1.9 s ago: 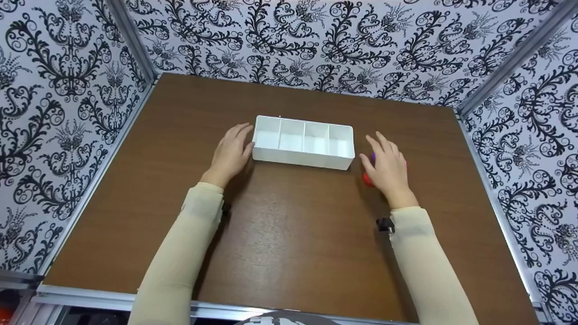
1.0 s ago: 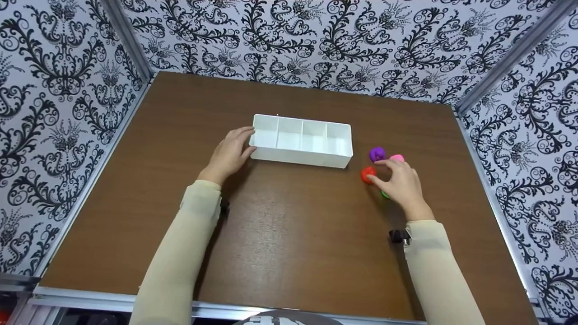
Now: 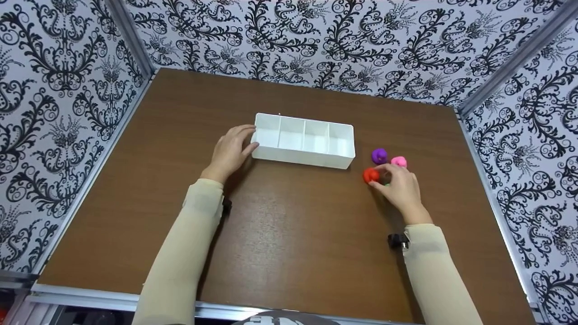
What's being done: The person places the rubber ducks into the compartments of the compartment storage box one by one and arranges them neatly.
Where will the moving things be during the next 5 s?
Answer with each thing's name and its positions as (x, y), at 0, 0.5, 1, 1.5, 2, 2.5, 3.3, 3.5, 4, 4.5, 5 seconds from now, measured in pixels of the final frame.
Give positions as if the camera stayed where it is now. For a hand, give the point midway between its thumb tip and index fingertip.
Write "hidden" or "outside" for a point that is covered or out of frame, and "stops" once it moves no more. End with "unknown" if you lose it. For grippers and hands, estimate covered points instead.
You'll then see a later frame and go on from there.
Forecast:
red rubber duck: (371, 175) (372, 175) (371, 167) (369, 156) (351, 146) (334, 142) (313, 138) (308, 138) (286, 137) (272, 132) (268, 130)
right hand: (375, 179) (376, 178) (374, 171) (373, 160) (354, 148) (337, 145) (315, 141) (309, 140) (288, 138) (274, 135) (269, 133)

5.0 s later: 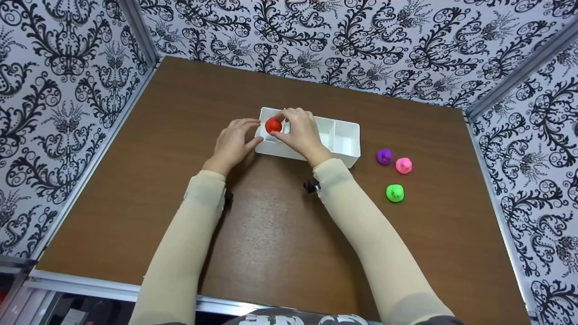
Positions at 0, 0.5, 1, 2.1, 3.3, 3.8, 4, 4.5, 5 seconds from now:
right hand: (274, 128) (271, 131) (270, 134) (268, 134) (281, 125) (297, 127) (308, 128) (333, 131) (354, 136)

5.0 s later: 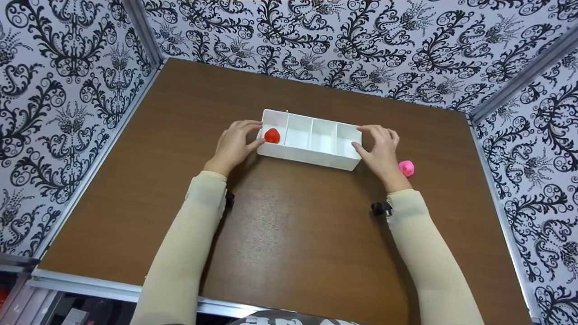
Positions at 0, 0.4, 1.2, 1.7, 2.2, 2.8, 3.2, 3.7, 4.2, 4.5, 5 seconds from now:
green rubber duck: (396, 196) (396, 196) (396, 196) (396, 196) (396, 196) (396, 196) (396, 194) (396, 194) (396, 188) (394, 181) (390, 171)
right hand: (356, 138) (373, 143) (402, 162) (410, 174) (405, 188) (400, 199) (401, 199) (401, 198) (400, 191) (399, 185) (395, 174)

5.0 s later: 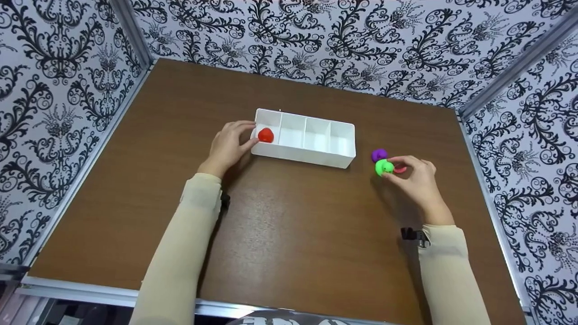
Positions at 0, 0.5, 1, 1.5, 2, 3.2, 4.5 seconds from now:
green rubber duck: (384, 168) (376, 156) (368, 149) (361, 144) (348, 140) (315, 134) (293, 134)
right hand: (389, 171) (380, 159) (373, 151) (365, 146) (351, 142) (318, 136) (294, 136)

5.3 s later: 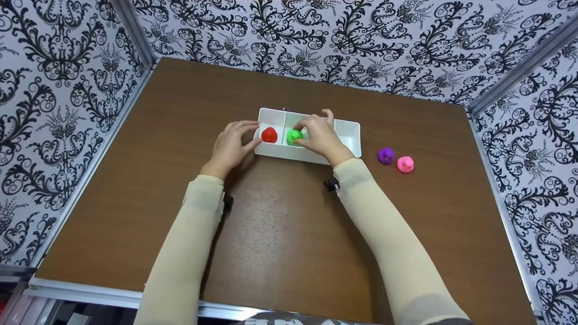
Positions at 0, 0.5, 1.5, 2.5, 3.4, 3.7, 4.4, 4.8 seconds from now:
right hand: (295, 138) (295, 141) (317, 125) (365, 133) (395, 148) (392, 153) (390, 158) (389, 158)

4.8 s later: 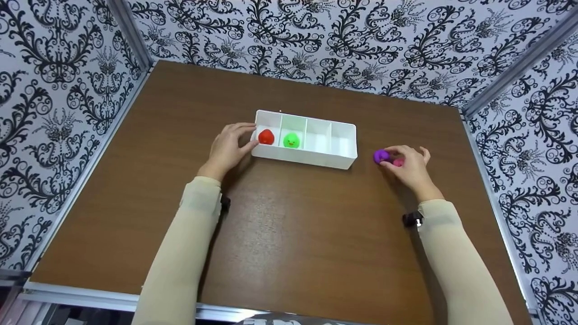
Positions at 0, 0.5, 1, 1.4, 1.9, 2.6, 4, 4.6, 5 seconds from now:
purple rubber duck: (381, 157) (382, 157) (383, 156) (384, 154) (380, 149) (376, 142) (357, 130) (343, 131) (336, 130)
right hand: (385, 159) (386, 159) (388, 158) (388, 155) (385, 151) (379, 144) (360, 131) (347, 132) (338, 132)

